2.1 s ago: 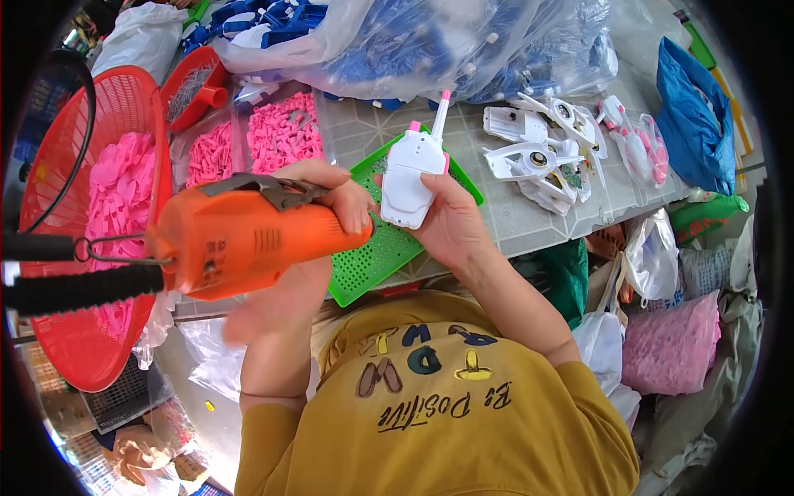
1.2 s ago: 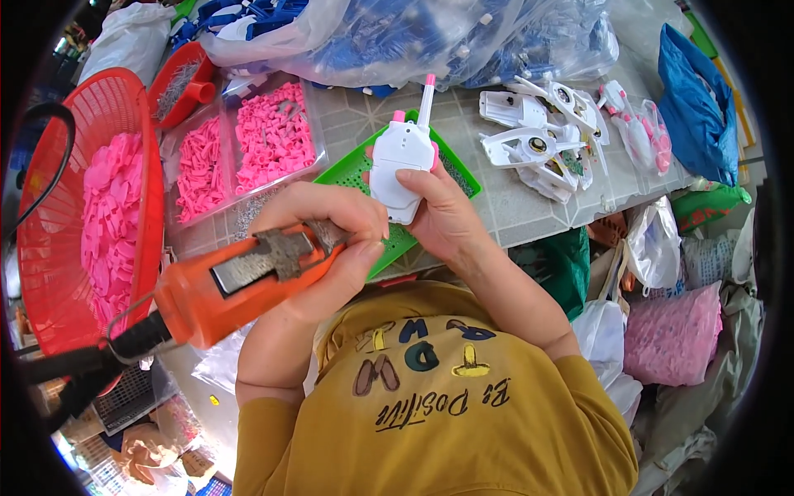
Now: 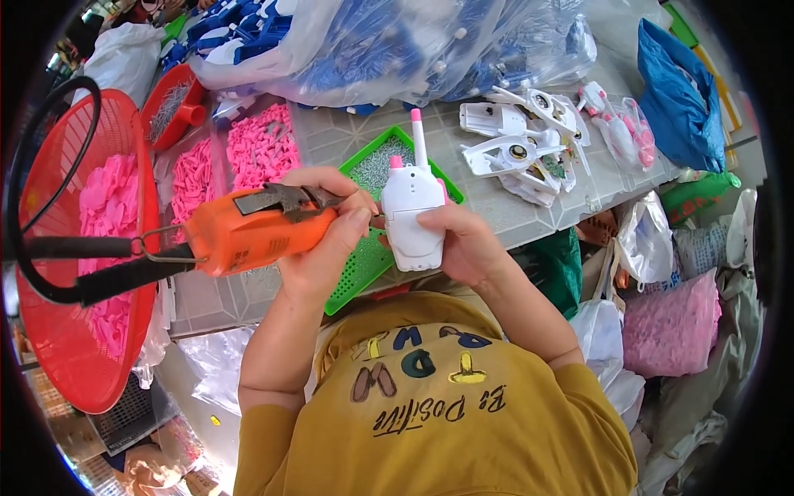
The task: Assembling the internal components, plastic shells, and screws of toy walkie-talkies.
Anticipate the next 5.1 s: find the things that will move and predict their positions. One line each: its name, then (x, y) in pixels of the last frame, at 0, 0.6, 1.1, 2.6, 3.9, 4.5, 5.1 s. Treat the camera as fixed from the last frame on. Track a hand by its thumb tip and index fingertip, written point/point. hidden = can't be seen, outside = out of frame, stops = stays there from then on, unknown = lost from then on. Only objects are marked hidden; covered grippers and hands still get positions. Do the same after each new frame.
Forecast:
white and pink toy walkie-talkie: (413, 215) (421, 217) (417, 221) (426, 231) (452, 179) (449, 186) (470, 181)
orange electric screwdriver: (273, 228) (212, 267) (241, 264) (234, 248) (259, 188) (145, 305) (145, 305)
white battery cover: (416, 234) (423, 236) (420, 238) (429, 251) (447, 194) (449, 201) (385, 188)
left hand: (361, 217)/(336, 180) (317, 234)/(285, 197) (362, 234)/(329, 203) (383, 210)/(347, 172) (346, 182)/(323, 170) (438, 240)/(420, 175) (379, 218)/(363, 174)
right hand: (423, 215)/(394, 188) (428, 223)/(401, 183) (427, 222)/(401, 190) (427, 234)/(415, 200) (491, 158)/(450, 143) (488, 171)/(448, 150) (510, 162)/(468, 142)

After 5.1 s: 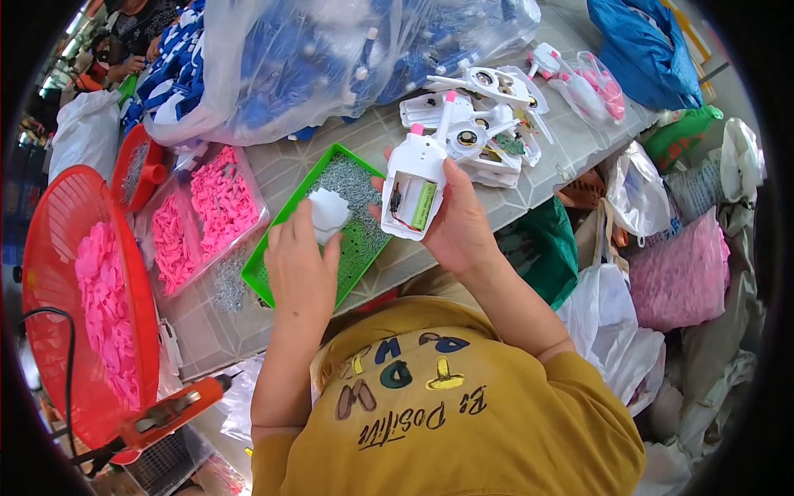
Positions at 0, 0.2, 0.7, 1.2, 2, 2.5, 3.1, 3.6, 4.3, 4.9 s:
white and pink toy walkie-talkie: (414, 184) (417, 184) (418, 189) (410, 189) (406, 187) (393, 221) (394, 231) (399, 229) (382, 207) (378, 204)
orange electric screwdriver: (174, 412) (174, 412) (174, 412) (174, 412) (174, 412) (174, 412) (174, 412) (174, 412) (206, 335) (160, 247)
green battery: (423, 206) (425, 206) (427, 211) (421, 209) (416, 206) (416, 244) (370, 225) (374, 206) (336, 221) (338, 213)
left hand: (335, 239)/(308, 201) (338, 236)/(313, 201) (375, 249)/(361, 225) (239, 337)/(224, 351) (253, 331)/(236, 307) (395, 282)/(397, 264) (349, 221)/(351, 220) (340, 261)/(347, 217) (256, 363)/(191, 268) (200, 260)/(186, 223)
right hand: (451, 154)/(406, 143) (451, 154)/(407, 143) (451, 161)/(406, 151) (445, 154)/(398, 147) (441, 161)/(399, 152) (421, 179)/(380, 173) (417, 187)/(377, 190) (409, 187)/(389, 188) (406, 171)/(368, 171) (396, 178)/(364, 175)

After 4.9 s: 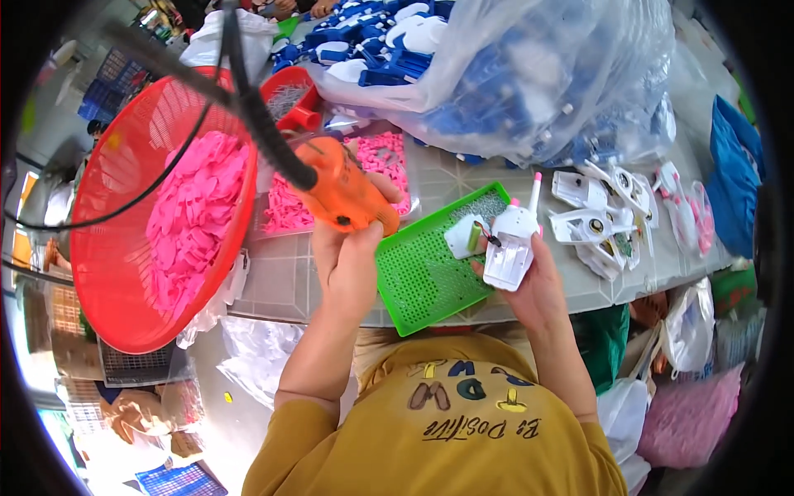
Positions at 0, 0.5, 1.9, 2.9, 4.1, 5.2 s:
white and pink toy walkie-talkie: (511, 244) (502, 241) (506, 247) (509, 248) (517, 227) (515, 229)
orange electric screwdriver: (344, 188) (354, 255) (406, 258) (366, 298) (466, 268) (461, 269)
left hand: (378, 220)/(375, 181) (462, 269)/(433, 215) (497, 271)/(484, 242) (474, 305)/(464, 263) (529, 279)/(520, 250) (520, 281)/(518, 257)
right hand: (536, 230)/(508, 215) (520, 227)/(502, 207) (524, 231)/(507, 211) (533, 229)/(499, 217) (526, 234)/(506, 214) (533, 228)/(502, 217)

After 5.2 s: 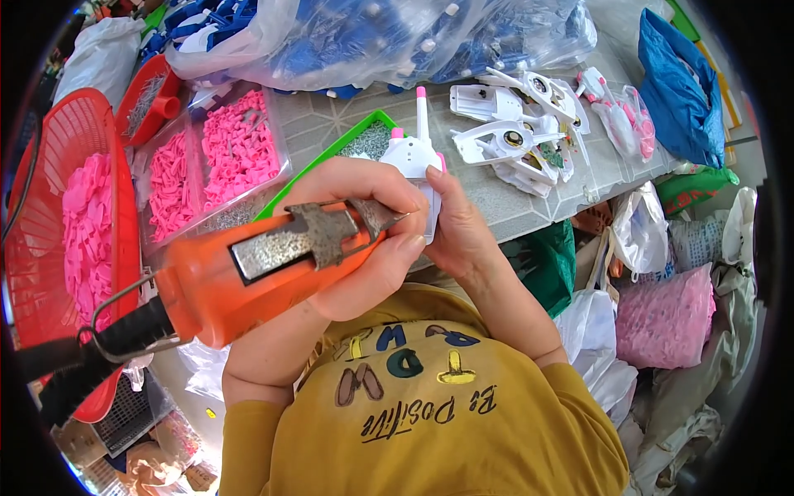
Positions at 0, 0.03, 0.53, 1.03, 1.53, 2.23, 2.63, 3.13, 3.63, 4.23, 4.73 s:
white and pink toy walkie-talkie: (413, 165) (414, 165) (412, 164) (413, 163) (424, 184) (407, 190) (413, 179) (415, 167) (369, 149) (397, 151) (398, 152)
orange electric screwdriver: (280, 264) (281, 260) (273, 252) (284, 264) (193, 293) (201, 280) (170, 261) (113, 305) stops
left hand: (417, 238)/(404, 206) (418, 239)/(405, 206) (408, 237)/(396, 202) (416, 236)/(403, 205) (326, 260)/(291, 205) (316, 267)/(285, 222) (228, 264)/(204, 247) (427, 218)/(386, 143) (338, 159)/(369, 141) (356, 164)/(383, 167) (411, 176)/(382, 120)
right hand: (434, 159)/(395, 154) (434, 159)/(396, 154) (432, 160)/(396, 152) (432, 160)/(397, 150) (449, 157)/(409, 145) (432, 161)/(394, 155) (447, 144)/(398, 136) (445, 166)/(416, 128) (447, 161)/(438, 139) (434, 139)/(416, 101) (417, 154)/(409, 114)

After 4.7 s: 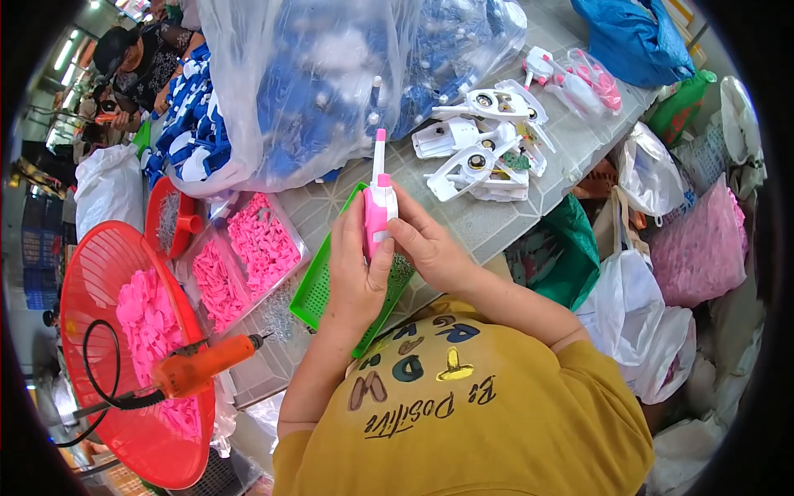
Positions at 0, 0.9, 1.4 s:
left hand: (392, 237)/(359, 198) (386, 238)/(360, 198) (371, 233)/(355, 197)
right hand: (390, 219)/(379, 182) (393, 223)/(383, 186) (405, 208)/(385, 188)

